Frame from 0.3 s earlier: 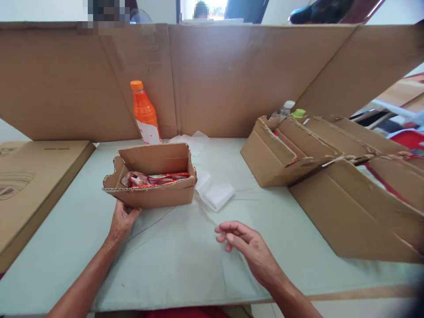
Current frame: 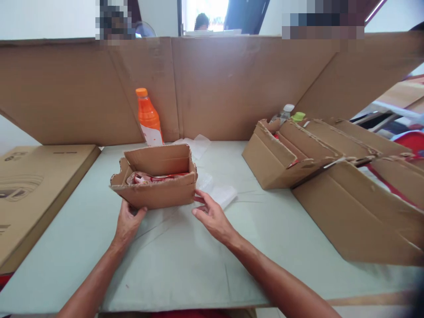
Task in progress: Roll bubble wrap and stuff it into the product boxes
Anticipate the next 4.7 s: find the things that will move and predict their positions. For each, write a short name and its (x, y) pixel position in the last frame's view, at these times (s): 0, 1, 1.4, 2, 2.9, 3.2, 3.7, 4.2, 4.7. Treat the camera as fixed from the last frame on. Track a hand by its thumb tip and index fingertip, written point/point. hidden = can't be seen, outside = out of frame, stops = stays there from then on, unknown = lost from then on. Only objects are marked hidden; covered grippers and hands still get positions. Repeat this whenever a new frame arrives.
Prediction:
open cardboard box with red snack packets: (156, 179) (154, 164) stops
bubble wrap strip: (219, 193) (204, 219) (201, 236) (198, 244) (199, 238) (200, 234) (199, 237) (198, 236) (199, 259)
left hand: (146, 205)/(137, 194) (188, 258)/(185, 222) (175, 287)/(190, 265) (173, 293)/(185, 263) (182, 266)/(186, 244) (186, 266)/(190, 245) (184, 265)/(189, 242) (187, 245)/(181, 223) (192, 265)/(186, 231)
right hand: (194, 209)/(191, 189) (222, 254)/(221, 252) (220, 263)/(217, 255) (205, 297)/(199, 291) (217, 279)/(212, 269) (210, 273)/(203, 265) (208, 268)/(202, 260) (208, 258)/(202, 247) (206, 268)/(206, 241)

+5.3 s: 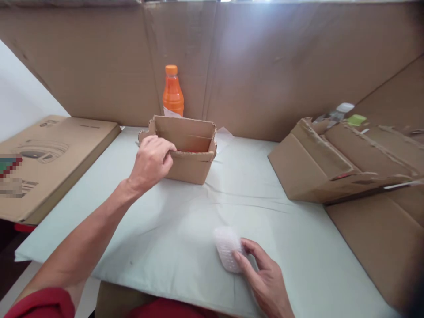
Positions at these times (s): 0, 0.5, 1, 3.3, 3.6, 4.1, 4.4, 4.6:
open cardboard box with red snack packets: (182, 150) (170, 204) (161, 205) (403, 258) stops
bubble wrap strip: (229, 248) (195, 216) (168, 190) outside outside outside outside (405, 243)
left hand: (167, 152)/(176, 151) (142, 241)/(156, 239) (127, 235)/(134, 233) (314, 276)/(322, 239) (290, 301)/(305, 288) outside/(287, 309) outside/(281, 309) outside/(282, 309)

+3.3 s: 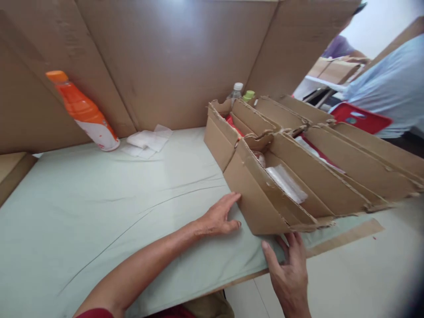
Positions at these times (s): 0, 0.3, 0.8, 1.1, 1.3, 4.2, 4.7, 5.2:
bubble wrap strip: (286, 184) (286, 184) (286, 184) (286, 183) (279, 177) (142, 135) hidden hidden
folded bubble wrap piece: hidden hidden hidden hidden hidden (330, 145) (162, 115) (141, 117)
folded bubble wrap piece: hidden hidden hidden hidden hidden (279, 117) (279, 117) (270, 115)
left hand: (239, 227)/(242, 195) (226, 256)/(236, 239) (214, 288)/(224, 264) (213, 288)/(221, 266) (212, 287)/(222, 266) (182, 144)/(178, 133) (173, 115)/(164, 110) (167, 130)/(162, 117)
right hand: (266, 242)/(285, 224) (242, 259)/(240, 245) (252, 257)/(242, 237) (298, 184)/(296, 181) (286, 192)/(285, 186) (330, 165)/(336, 168) (292, 103)/(286, 101) (282, 115)/(277, 117)

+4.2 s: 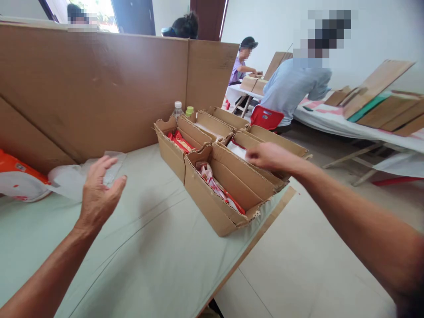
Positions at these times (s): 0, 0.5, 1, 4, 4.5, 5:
folded bubble wrap piece: (238, 152) (96, 146) (68, 153) (72, 157) stops
folded bubble wrap piece: (207, 131) (207, 131) (206, 126) (53, 185) (44, 212) (44, 204)
left hand: (125, 173)/(119, 162) (106, 147)/(95, 142) (107, 161)/(98, 147) (27, 205)/(26, 195) (72, 208)/(75, 198) (36, 214)/(16, 204)
right hand: (249, 161)/(252, 163) (212, 119)/(209, 117) (213, 126)/(211, 126) unknown

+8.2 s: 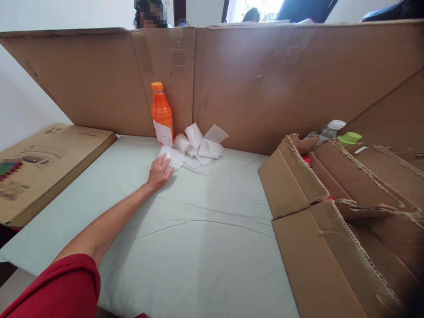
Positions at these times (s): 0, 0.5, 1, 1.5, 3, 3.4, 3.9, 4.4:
open cardboard box with red snack packets: (341, 261) (341, 261) (341, 261) (341, 261) (341, 261) (341, 261) (341, 261) (360, 279)
left hand: (172, 168)/(171, 161) (171, 166)/(168, 156) (154, 157)/(153, 152) (153, 156)/(155, 152) (163, 161)/(167, 159) (165, 164)/(168, 160) (171, 190)/(174, 183) outside/(206, 292)

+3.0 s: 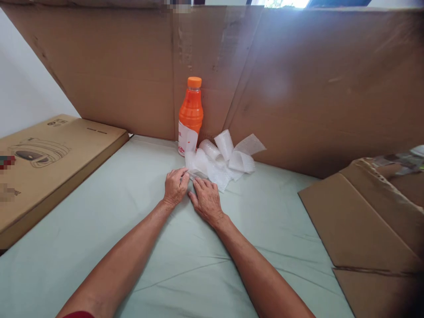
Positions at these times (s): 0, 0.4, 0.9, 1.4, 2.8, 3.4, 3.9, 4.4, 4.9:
open cardboard box with red snack packets: (378, 296) (378, 296) (378, 296) outside (177, 240) (144, 192) (149, 197) (143, 204) (143, 204)
loosely curled bubble wrap strip: (217, 176) (217, 176) (217, 176) (217, 176) (217, 176) (217, 176) (241, 210) outside outside
left hand: (186, 174)/(189, 170) (187, 177)/(190, 172) (198, 214)/(200, 204) outside (136, 276)/(137, 254) (127, 221)/(123, 210) (129, 220)/(126, 206) (110, 282)/(89, 248) outside
right hand: (190, 192)/(190, 182) (188, 193)/(189, 185) (232, 264)/(227, 249) outside (242, 290)/(219, 252) (212, 198)/(206, 191) (252, 222)/(247, 209) outside outside

